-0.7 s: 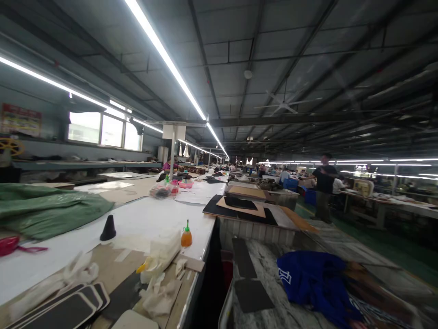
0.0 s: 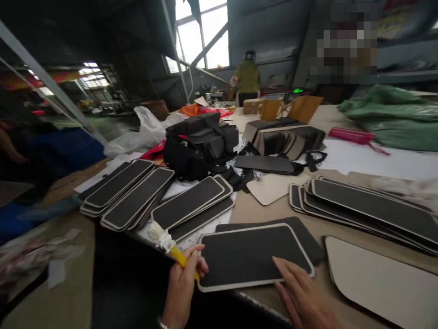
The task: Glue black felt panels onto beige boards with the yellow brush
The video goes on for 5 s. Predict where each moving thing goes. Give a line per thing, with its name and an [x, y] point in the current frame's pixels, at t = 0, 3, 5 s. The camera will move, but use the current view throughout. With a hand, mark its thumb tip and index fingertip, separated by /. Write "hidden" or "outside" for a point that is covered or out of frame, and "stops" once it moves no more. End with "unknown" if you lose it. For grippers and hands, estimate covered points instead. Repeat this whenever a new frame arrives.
yellow-handled glue brush: [175, 253] [218, 219] hidden
beige board faced with black felt: [255, 257] [265, 241] [262, 240]
left hand: [198, 249]/[202, 247] [230, 226]/[227, 219] unknown
right hand: [278, 285]/[271, 258] [316, 231]/[318, 222] [314, 230]/[314, 239]

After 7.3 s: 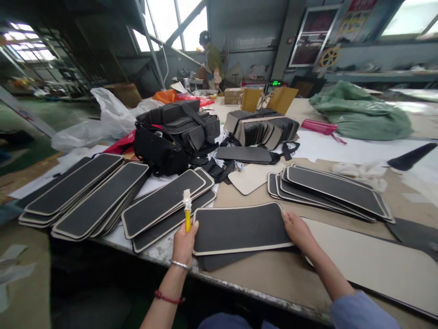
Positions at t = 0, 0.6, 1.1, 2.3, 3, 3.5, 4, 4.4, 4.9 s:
yellow-handled glue brush: [188, 213] [188, 215] [187, 215] [187, 215] [196, 192] [289, 147] [288, 193] [328, 247] outside
beige board faced with black felt: [242, 228] [238, 233] [237, 232] [245, 229] [245, 214] [328, 185] [346, 195] stops
left hand: [201, 221]/[198, 219] [199, 223]/[196, 220] [198, 224]/[196, 220] [200, 222]/[196, 220] [209, 202]/[206, 196] [298, 158]/[293, 155] [300, 202]/[295, 207] [338, 269]/[342, 270] [244, 238]/[243, 219]
right hand: [283, 212]/[281, 221] [286, 223]/[286, 229] [285, 223]/[286, 228] [284, 228]/[289, 236] [307, 208]/[309, 219] [409, 191]/[411, 204] [389, 231]/[376, 222] [343, 264]/[316, 252] outside

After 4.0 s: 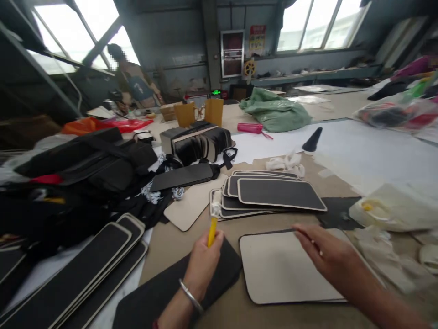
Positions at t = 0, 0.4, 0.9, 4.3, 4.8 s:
yellow-handled glue brush: [214, 225] [247, 298] [353, 259] hidden [160, 285]
left hand: [224, 234]/[224, 238] [262, 323]/[270, 316] [181, 304]/[179, 273] outside outside
right hand: [300, 238]/[291, 228] outside/[231, 320] [336, 260]/[337, 260] unknown

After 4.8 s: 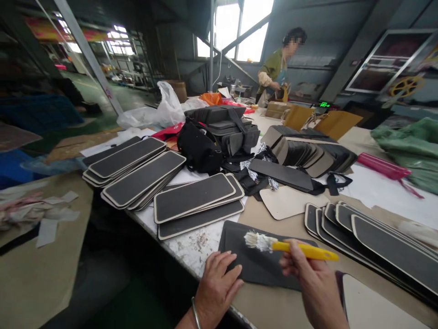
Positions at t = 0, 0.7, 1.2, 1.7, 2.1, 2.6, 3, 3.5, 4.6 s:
yellow-handled glue brush: [289, 248] [317, 253] [358, 270] [262, 272] [357, 294] [365, 297] [292, 259] [307, 254] [334, 268]
left hand: [238, 278]/[242, 269] [238, 275]/[243, 267] [231, 275]/[239, 267] [212, 273]/[226, 274] [223, 280]/[228, 277] [228, 273]/[228, 277] [225, 273]/[228, 263] [227, 272]/[231, 264] [227, 272]/[232, 265]
right hand: [292, 246]/[287, 247] [315, 245]/[312, 254] [350, 262]/[346, 271] [258, 268]/[254, 271] [350, 285]/[349, 289] [355, 293]/[353, 288] [287, 256]/[284, 254] [304, 248]/[303, 251] [326, 264]/[321, 260]

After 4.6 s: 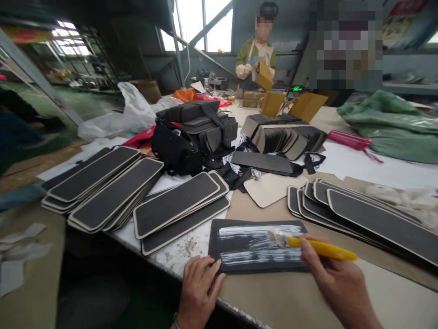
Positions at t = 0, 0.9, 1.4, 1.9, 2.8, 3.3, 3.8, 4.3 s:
yellow-handled glue brush: [310, 245] [318, 234] [344, 246] [349, 229] [285, 240] [262, 253] [270, 251] [254, 263]
right hand: [302, 243]/[299, 239] [316, 230]/[310, 231] [349, 241]/[344, 243] [340, 224]/[338, 226] [278, 232]/[279, 237] [256, 242]/[246, 249] [260, 244]/[253, 252] [250, 271]/[252, 269]

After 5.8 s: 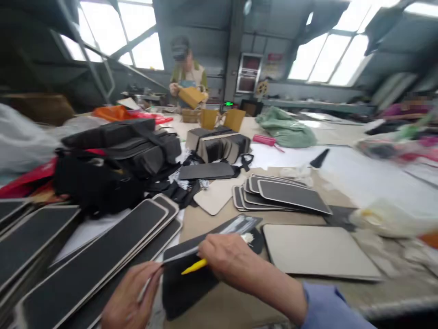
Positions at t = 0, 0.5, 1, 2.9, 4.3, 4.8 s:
yellow-handled glue brush: [205, 262] [329, 225] [427, 254] [362, 237] [355, 236] [356, 235]
black felt panel: [209, 244] [238, 226] [311, 259] [319, 256] [319, 255] [323, 255]
right hand: [210, 253]/[209, 256] [316, 224]/[309, 211] [393, 246]/[387, 252] [349, 239]/[356, 244] stops

